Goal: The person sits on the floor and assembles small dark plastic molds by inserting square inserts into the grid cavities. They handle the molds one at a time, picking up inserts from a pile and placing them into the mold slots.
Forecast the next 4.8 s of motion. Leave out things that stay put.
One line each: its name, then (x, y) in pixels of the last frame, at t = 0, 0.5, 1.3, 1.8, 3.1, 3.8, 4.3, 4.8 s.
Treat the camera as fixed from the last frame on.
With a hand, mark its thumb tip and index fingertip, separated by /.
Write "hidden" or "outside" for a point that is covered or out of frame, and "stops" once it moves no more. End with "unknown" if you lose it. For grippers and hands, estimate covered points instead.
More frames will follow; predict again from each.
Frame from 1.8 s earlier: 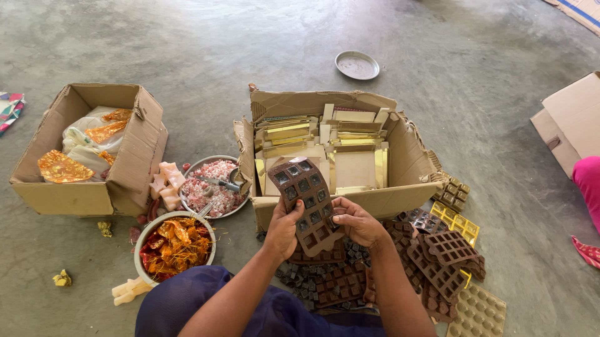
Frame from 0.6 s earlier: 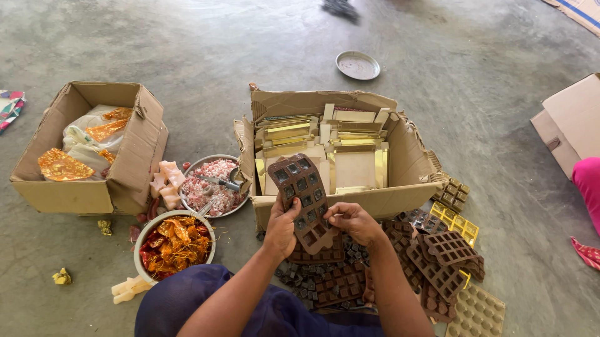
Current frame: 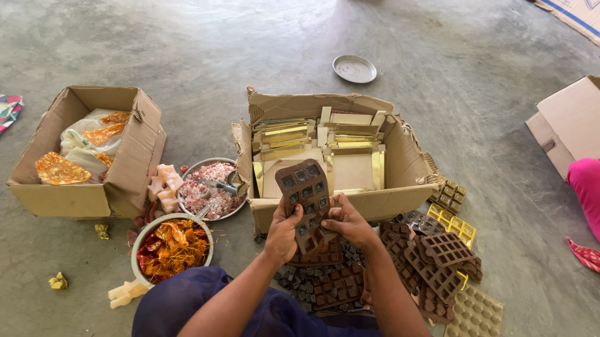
brown plastic grid mold: (307, 204) (302, 198) (313, 212) (313, 213) (305, 201) (309, 205) (308, 211) (313, 222)
right hand: (323, 223)/(329, 206) (337, 211)/(324, 207) (355, 253)/(348, 241) (356, 266)/(347, 257) (322, 234)/(322, 226) (321, 237)/(326, 190) unknown

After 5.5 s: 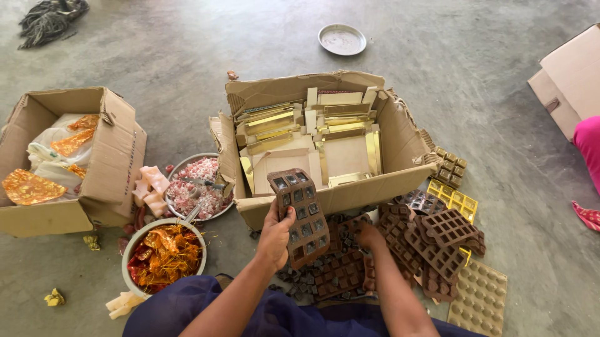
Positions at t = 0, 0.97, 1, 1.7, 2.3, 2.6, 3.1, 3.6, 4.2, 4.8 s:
brown plastic grid mold: (301, 215) (300, 213) (299, 213) (296, 209) (292, 207) (295, 207) (310, 203) (318, 206) (314, 205) (307, 199)
small dark square insert: hidden (348, 226) (349, 223) (297, 243) (294, 242) (296, 244) hidden hidden hidden hidden
left hand: (293, 208)/(292, 193) (291, 203)/(291, 190) (291, 203)/(290, 189) (282, 198)/(286, 187) (274, 197)/(278, 186) (277, 198)/(280, 184) (305, 211)/(300, 190) (310, 221)/(312, 206) (305, 224)/(305, 203) (289, 200)/(303, 197)
right hand: (353, 234)/(355, 221) (342, 231)/(343, 223) (342, 227)/(343, 219) (301, 260)/(298, 236) (295, 258)/(295, 236) (302, 251)/(310, 197) (311, 231)/(329, 172) (317, 226)/(326, 184) (313, 224)/(318, 189) (321, 239)/(321, 189)

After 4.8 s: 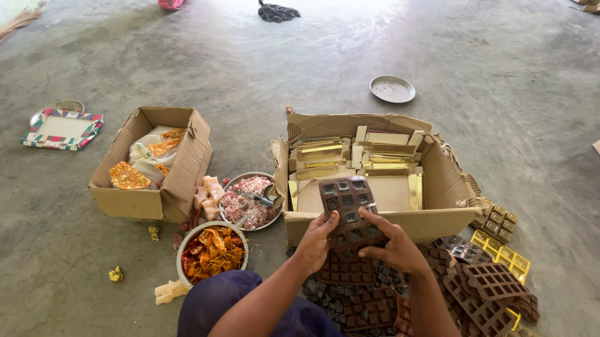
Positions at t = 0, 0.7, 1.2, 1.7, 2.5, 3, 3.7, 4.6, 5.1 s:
brown plastic grid mold: (351, 213) (356, 230) (356, 234) (350, 239) (353, 236) (363, 228) (329, 207) (378, 231) (357, 227)
left hand: (334, 212)/(347, 212) (346, 220)/(341, 203) (354, 239)/(346, 215) (346, 217)/(345, 207) (351, 229)/(347, 214) (330, 224)/(337, 231) (300, 199)/(310, 188) (339, 242)/(326, 237) (356, 237)/(351, 210)
right hand: (359, 253)/(364, 206) (366, 231)/(366, 209) (369, 222)/(365, 213) (361, 225)/(358, 215) (356, 232)/(353, 218) (384, 220)/(380, 206) (378, 217)/(365, 202) (389, 220)/(385, 207) (375, 221)/(364, 216)

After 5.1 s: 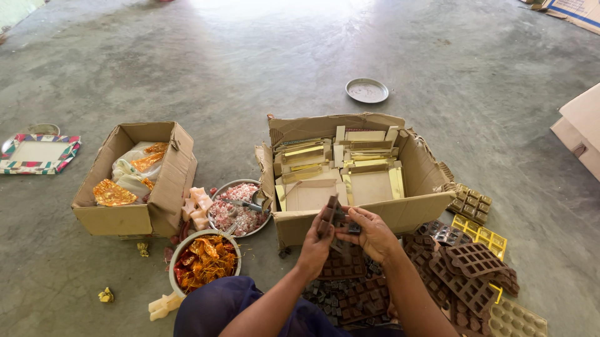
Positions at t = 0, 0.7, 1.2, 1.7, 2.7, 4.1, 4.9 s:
brown plastic grid mold: (335, 220) (340, 236) (339, 257) (338, 256) (345, 247) (335, 240) (334, 235)
left hand: (335, 230)/(328, 205) (314, 220)/(334, 222) (315, 222)/(339, 227) (313, 220)/(340, 230) (325, 222)/(343, 231) (314, 219)/(337, 222) (328, 228)/(329, 215)
right hand: (351, 213)/(341, 209) (343, 233)/(341, 216) (331, 245)/(326, 236) (331, 243)/(329, 234) (361, 230)/(354, 215) (351, 223)/(354, 212) (352, 222)/(347, 216)

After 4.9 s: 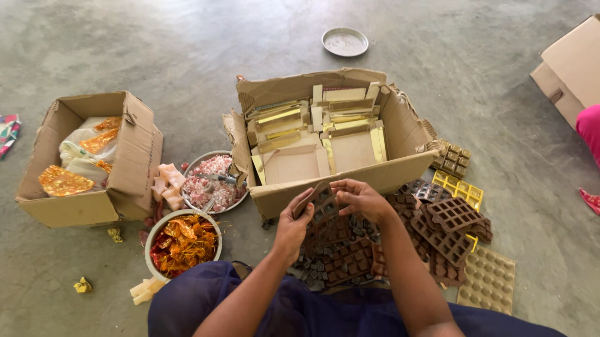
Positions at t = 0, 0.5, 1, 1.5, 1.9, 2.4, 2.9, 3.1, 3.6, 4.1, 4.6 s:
brown plastic grid mold: (321, 211) (314, 209) (310, 207) (306, 200) (308, 202) (299, 198) (300, 199) (299, 201) (305, 204) (302, 199) (306, 208)
small dark square insert: hidden hidden (345, 244) (339, 193) (329, 193) (314, 199) (311, 208) (310, 210) hidden hidden hidden
left hand: (314, 205)/(314, 190) (307, 199)/(308, 185) (300, 197)/(303, 184) (289, 188)/(293, 177) (288, 188)/(294, 178) (281, 184)/(286, 174) (284, 185)/(291, 175) (283, 184)/(291, 175) (287, 185)/(296, 178) (308, 204)/(287, 180) (308, 205)/(292, 180)
right hand: (338, 196)/(333, 190) (347, 256)/(343, 238) (340, 242)/(347, 236) (344, 197)/(340, 190) (325, 199)/(329, 189) (321, 207)/(309, 194) (320, 214)/(310, 208) (318, 218)/(308, 210) (318, 211)/(312, 192) (321, 200)/(314, 190) (319, 200)/(314, 187)

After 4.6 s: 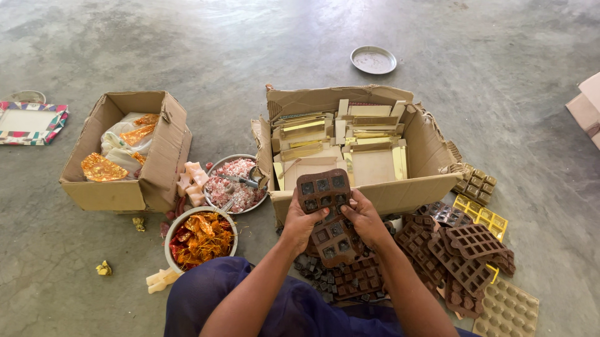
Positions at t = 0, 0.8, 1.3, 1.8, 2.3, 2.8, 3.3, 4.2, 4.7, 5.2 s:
brown plastic grid mold: (327, 213) (323, 211) (319, 210) (316, 204) (315, 199) (315, 198) (317, 201) (345, 222) (360, 238) (388, 213)
small dark square insert: hidden hidden (330, 271) (356, 197) (316, 226) (314, 222) hidden hidden hidden hidden
left hand: (330, 210)/(315, 185) (324, 212)/(312, 186) (320, 211)/(309, 187) (317, 204)/(304, 182) (317, 201)/(305, 183) (316, 201)/(304, 184) (320, 203)/(308, 182) (340, 214)/(337, 204) (359, 226)/(360, 215) (371, 208)/(363, 190)
right hand: (340, 206)/(336, 193) (340, 265)/(341, 261) (329, 279)/(325, 270) (358, 196)/(356, 196) (324, 232)/(313, 226) (320, 232)/(313, 226) (318, 239)/(332, 185) (349, 210)/(349, 192) (358, 223)/(359, 211) (394, 196)/(389, 188)

